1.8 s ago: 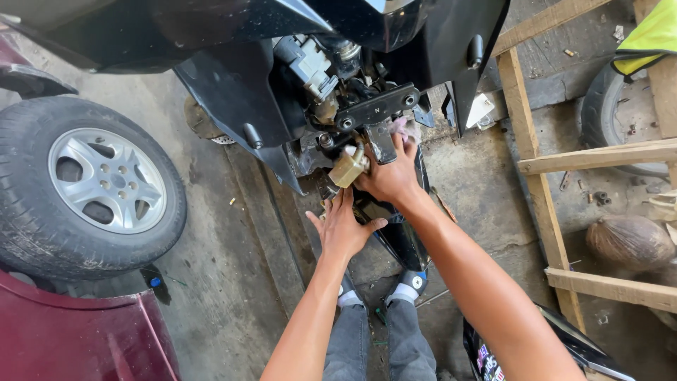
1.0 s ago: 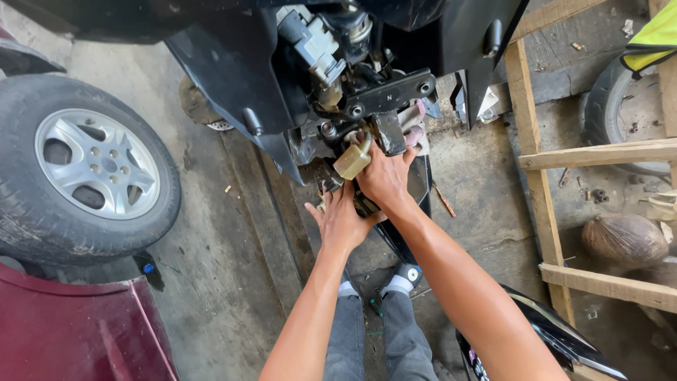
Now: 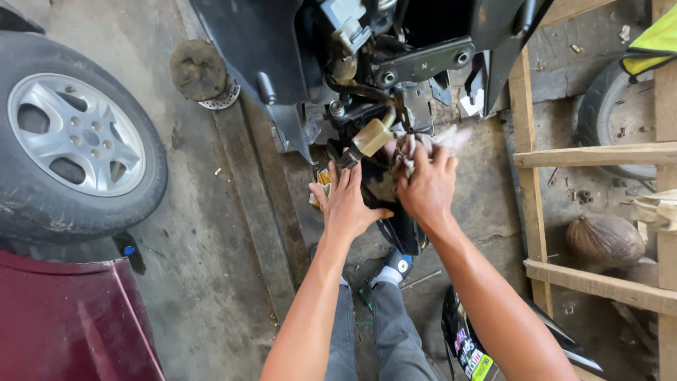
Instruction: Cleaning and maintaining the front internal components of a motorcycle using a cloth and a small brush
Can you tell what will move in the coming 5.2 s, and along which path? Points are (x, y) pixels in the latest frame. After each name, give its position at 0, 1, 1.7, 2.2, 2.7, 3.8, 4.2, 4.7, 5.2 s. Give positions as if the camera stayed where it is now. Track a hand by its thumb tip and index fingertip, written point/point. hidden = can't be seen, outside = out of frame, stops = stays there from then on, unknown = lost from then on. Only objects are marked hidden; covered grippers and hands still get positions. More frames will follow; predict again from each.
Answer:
white and pink cloth: (418, 151) (406, 160) (409, 160) (408, 160) (401, 157) (367, 156) (345, 170) (376, 209) (394, 209)
left hand: (389, 213)/(357, 162) (344, 136)/(344, 134) (352, 126)/(346, 133) (355, 130)/(358, 127) (361, 106)/(357, 101) (363, 169)/(351, 150) (286, 214)/(296, 202) (291, 227)/(295, 220) (342, 175)/(340, 157)
right hand: (402, 175)/(411, 146) (374, 178)/(388, 144) (376, 181)/(386, 154) (375, 181)/(386, 154) (375, 180)/(386, 155) (375, 197)/(374, 166) (332, 204)/(321, 183) (371, 247)/(360, 232) (372, 230)/(387, 202)

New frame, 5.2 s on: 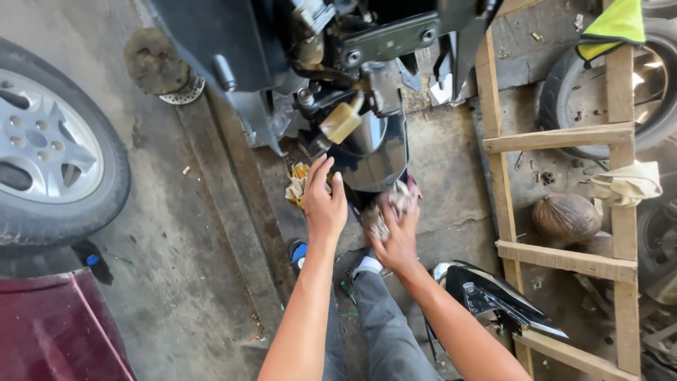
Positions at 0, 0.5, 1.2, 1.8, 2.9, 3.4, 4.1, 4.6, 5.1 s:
white and pink cloth: (389, 207) (402, 199) (412, 137) (407, 141) (390, 176) (396, 167) (407, 178) (414, 174) (418, 155)
orange toothbrush: (432, 190) (432, 190) (432, 190) (432, 190) (432, 190) (432, 190) (411, 168) (587, 107) (599, 100)
left hand: (336, 177)/(333, 159) (373, 165)/(373, 152) (383, 176)/(378, 152) (376, 190)/(372, 159) (384, 212)/(380, 170) (393, 182)/(388, 162) (408, 191)/(391, 184) (415, 185)/(394, 179) (408, 170)/(405, 127)
right hand: (368, 229)/(381, 200) (392, 208)/(402, 197) (397, 140)/(415, 122) (393, 158)/(414, 133) (416, 174)/(401, 172) (383, 200)/(389, 203) (364, 172)/(363, 172) (459, 82)/(450, 83) (413, 105)/(407, 113)

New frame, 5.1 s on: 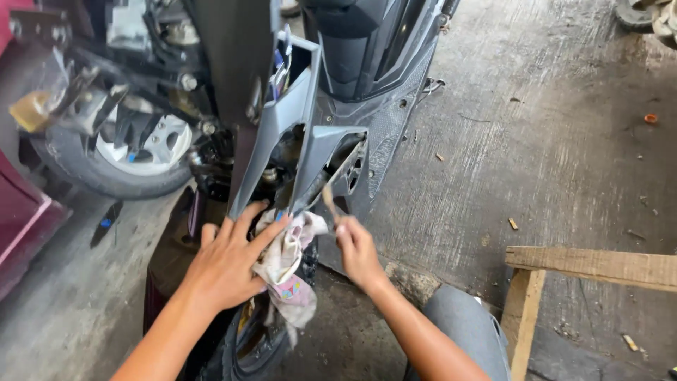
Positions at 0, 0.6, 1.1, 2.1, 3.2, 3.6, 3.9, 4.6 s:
white and pink cloth: (288, 267) (295, 255) (294, 252) (293, 251) (289, 253) (291, 252) stops
orange toothbrush: (332, 207) (361, 177) (341, 196) (333, 153) (316, 163) (351, 154) (352, 144) (363, 165)
left hand: (265, 275)/(284, 219) (273, 273)/(278, 214) (271, 268)/(279, 210) (270, 269)/(275, 216) (269, 272)/(272, 212) (270, 270)/(273, 210) (269, 270)/(275, 211) (273, 275)/(275, 216)
right hand: (341, 227)/(332, 232) (361, 197)/(353, 206) (354, 214)/(348, 219) (363, 176)/(359, 178) (364, 176)/(361, 180) (399, 161)/(402, 168) (403, 150)/(401, 161) (395, 180)/(395, 196)

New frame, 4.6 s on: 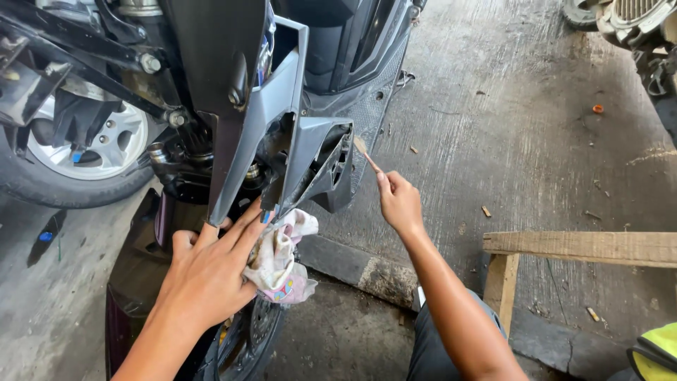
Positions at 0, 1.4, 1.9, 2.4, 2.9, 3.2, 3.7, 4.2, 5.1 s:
orange toothbrush: (369, 159) (353, 129) (349, 132) (346, 121) (322, 144) (322, 145) (326, 143) (326, 141) (328, 197)
left hand: (257, 281)/(259, 215) (259, 272)/(259, 209) (257, 274)/(258, 208) (247, 282)/(255, 212) (258, 278)/(257, 208) (260, 273)/(257, 207) (249, 281)/(255, 205) (243, 282)/(254, 208) (260, 268)/(262, 207)
right hand: (382, 175)/(382, 192) (370, 119)/(385, 121) (364, 121)/(395, 131) (362, 108)/(385, 109) (335, 141)/(340, 148) (332, 142)/(337, 153) (340, 130)/(360, 148) (330, 134)/(352, 142) (341, 220)/(331, 208)

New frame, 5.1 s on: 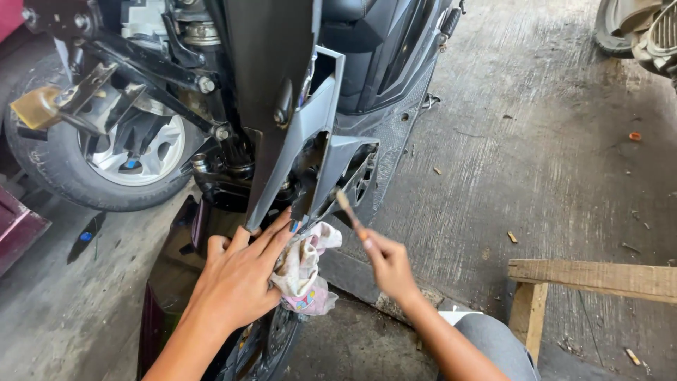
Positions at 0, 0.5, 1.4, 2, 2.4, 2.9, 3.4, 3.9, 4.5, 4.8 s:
white and pink cloth: (306, 268) (304, 265) (304, 263) (304, 266) (306, 265) (306, 262) (306, 266) (302, 269) (334, 269) (346, 216)
orange toothbrush: (352, 216) (350, 212) (362, 216) (361, 215) (354, 223) (363, 208) (363, 206) (369, 285) hidden hidden
left hand: (285, 282)/(290, 224) (281, 281)/(289, 219) (285, 281)/(287, 219) (286, 282)/(287, 221) (287, 281)/(289, 221) (289, 277)/(291, 219) (289, 284)/(288, 225) (286, 279)/(295, 223) (345, 326)/(322, 293) (264, 261)/(262, 225)
right hand: (364, 239)/(355, 226) (369, 225)/(358, 214) (367, 241)/(365, 246) (365, 237)/(354, 251) (351, 242)/(347, 250) (360, 226)/(354, 231) (364, 227)/(360, 231) (379, 300)/(380, 306) (332, 290)/(331, 240) (332, 232)/(330, 203)

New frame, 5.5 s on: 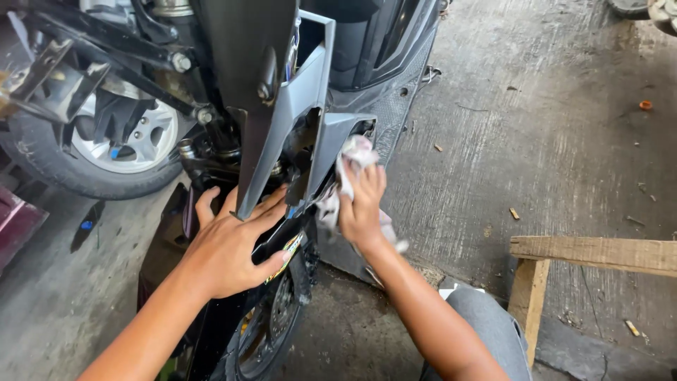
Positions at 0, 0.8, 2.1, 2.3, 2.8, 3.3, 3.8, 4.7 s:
white and pink cloth: (354, 182) (357, 175) (347, 230) (327, 231) (309, 231) (309, 221) (354, 225) (350, 184)
left hand: (283, 257)/(289, 203) (287, 249)/(287, 208) (274, 266)/(282, 224) (274, 267)/(280, 226) (274, 268)/(276, 220) (272, 265)/(279, 223) (290, 236)/(280, 219) (298, 229)/(278, 226)
right hand: (339, 188)/(338, 160) (341, 169)/(344, 159) (318, 196)/(332, 197) (310, 212)/(314, 204) (304, 226)/(311, 217) (304, 229)/(306, 217) (370, 200)/(377, 179) (350, 166)/(352, 160)

